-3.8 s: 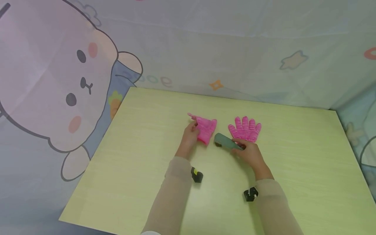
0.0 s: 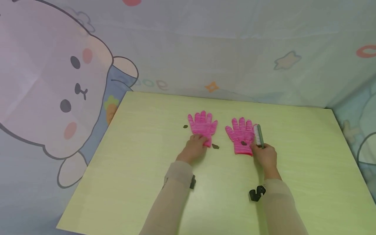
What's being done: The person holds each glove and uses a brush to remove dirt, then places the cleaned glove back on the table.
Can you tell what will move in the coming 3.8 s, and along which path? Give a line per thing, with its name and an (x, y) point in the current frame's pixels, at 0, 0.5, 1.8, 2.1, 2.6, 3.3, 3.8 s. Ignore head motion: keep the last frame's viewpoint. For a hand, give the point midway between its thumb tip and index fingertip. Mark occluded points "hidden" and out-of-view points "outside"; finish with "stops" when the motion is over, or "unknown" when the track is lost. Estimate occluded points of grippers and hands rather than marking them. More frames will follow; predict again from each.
pink knit glove: (242, 136) (241, 136) (240, 134) (235, 137) (229, 133) (226, 133) hidden
green scrub brush with white bristles: (259, 138) (258, 135) (263, 127) (259, 128) (254, 129) (253, 132) hidden
small brown dirt clump: (244, 143) (244, 143) (241, 131) (236, 134) (231, 136) (228, 137) hidden
left hand: (205, 140) (205, 139) (225, 137) (221, 132) stops
right hand: (250, 144) (248, 142) (247, 128) (242, 130) (237, 133) (236, 135) unknown

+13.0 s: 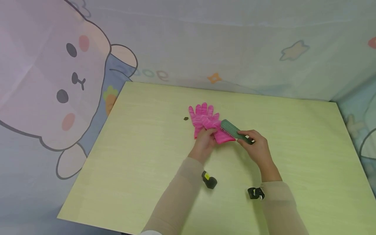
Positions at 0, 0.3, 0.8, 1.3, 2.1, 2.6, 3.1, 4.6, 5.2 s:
pink knit glove: (218, 130) (216, 129) (218, 131) (215, 129) (213, 127) (211, 126) (213, 126) (218, 129) (218, 129)
left hand: (213, 125) (210, 124) (214, 124) (209, 123) (207, 122) (206, 121) (207, 121) (212, 125) (209, 125)

